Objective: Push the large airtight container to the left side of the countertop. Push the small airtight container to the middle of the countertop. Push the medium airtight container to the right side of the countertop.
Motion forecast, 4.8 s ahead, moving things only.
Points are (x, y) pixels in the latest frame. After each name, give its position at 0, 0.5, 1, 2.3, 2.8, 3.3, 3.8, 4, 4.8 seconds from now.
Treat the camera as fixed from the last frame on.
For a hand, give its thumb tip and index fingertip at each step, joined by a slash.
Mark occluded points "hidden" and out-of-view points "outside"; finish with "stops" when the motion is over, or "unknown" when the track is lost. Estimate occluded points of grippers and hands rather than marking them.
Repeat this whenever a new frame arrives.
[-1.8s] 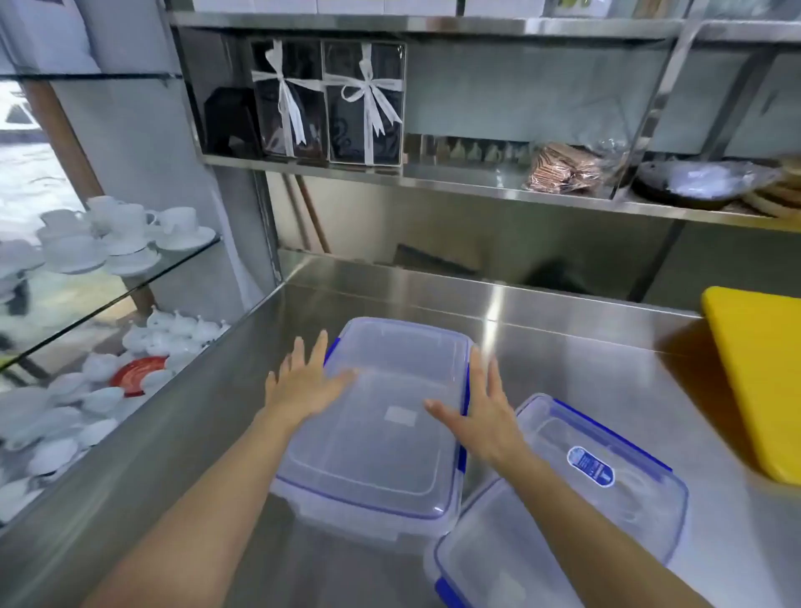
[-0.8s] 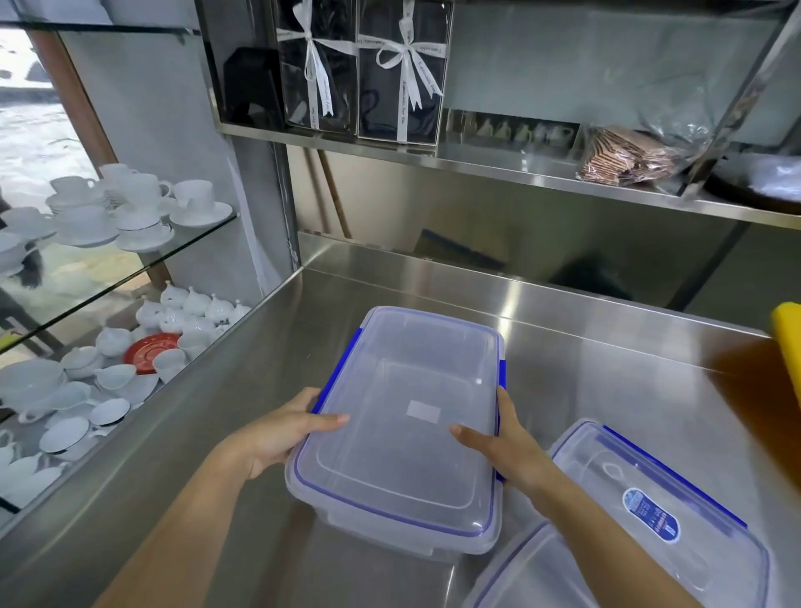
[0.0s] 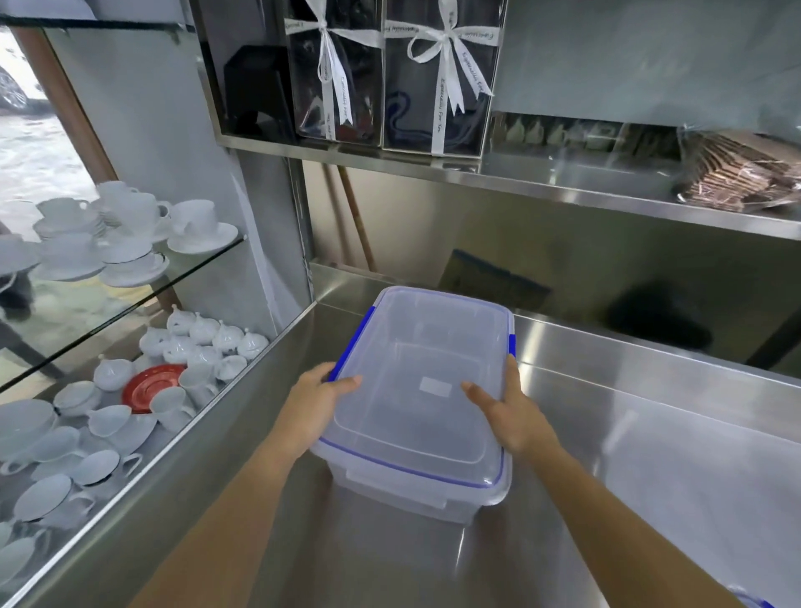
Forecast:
large clear container with blue clips: (423, 394) (420, 393) (406, 383) stops
small clear container with blue label: (751, 599) (751, 599) (751, 599) (692, 604) (607, 475) (600, 414) (611, 422) stops
left hand: (363, 378)/(364, 376) (373, 377)/(348, 340) outside/(660, 532) outside (645, 598)/(613, 570) (625, 544)/(593, 438) outside/(612, 551) outside outside
right hand: (461, 375)/(494, 348) (522, 427)/(529, 391) outside outside outside/(696, 515) (645, 487)/(670, 433) (686, 607)/(688, 523) outside outside

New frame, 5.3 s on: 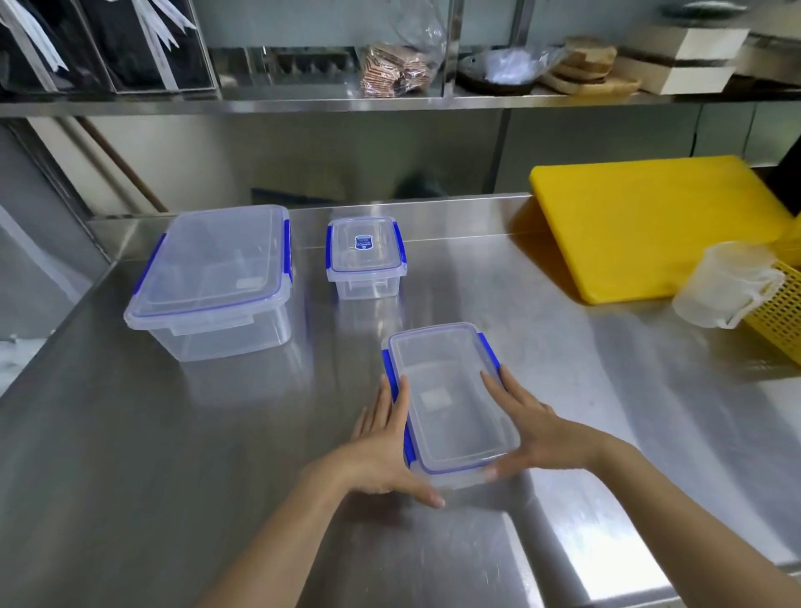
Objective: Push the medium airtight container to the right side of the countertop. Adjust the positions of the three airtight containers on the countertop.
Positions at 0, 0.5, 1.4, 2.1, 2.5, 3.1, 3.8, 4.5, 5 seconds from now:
large clear container with blue clips: (217, 276) (217, 276) (217, 276) (217, 276) (217, 276) (217, 276) (217, 276) (234, 276) (264, 235)
small clear container with blue label: (365, 253) (365, 253) (365, 253) (365, 253) (365, 253) (384, 250) (396, 230) (381, 229) (381, 229)
medium clear container with blue clips: (448, 401) (466, 376) (457, 263) (514, 251) (469, 238) (527, 250) stops
left hand: (446, 500)/(402, 370) (454, 437)/(430, 349) (456, 297)/(434, 250) (519, 275)/(494, 239) (443, 244)/(424, 213) (376, 263)/(348, 253) (352, 229)/(326, 216) (182, 282)/(142, 278) (217, 224)/(174, 219)
right hand: (480, 474)/(479, 366) (487, 432)/(495, 346) (471, 262)/(487, 241) (539, 243)/(546, 234) (483, 227)/(495, 214) (393, 278)/(402, 246) (388, 245)/(399, 225) (244, 311)/(276, 258) (292, 274)/(309, 232)

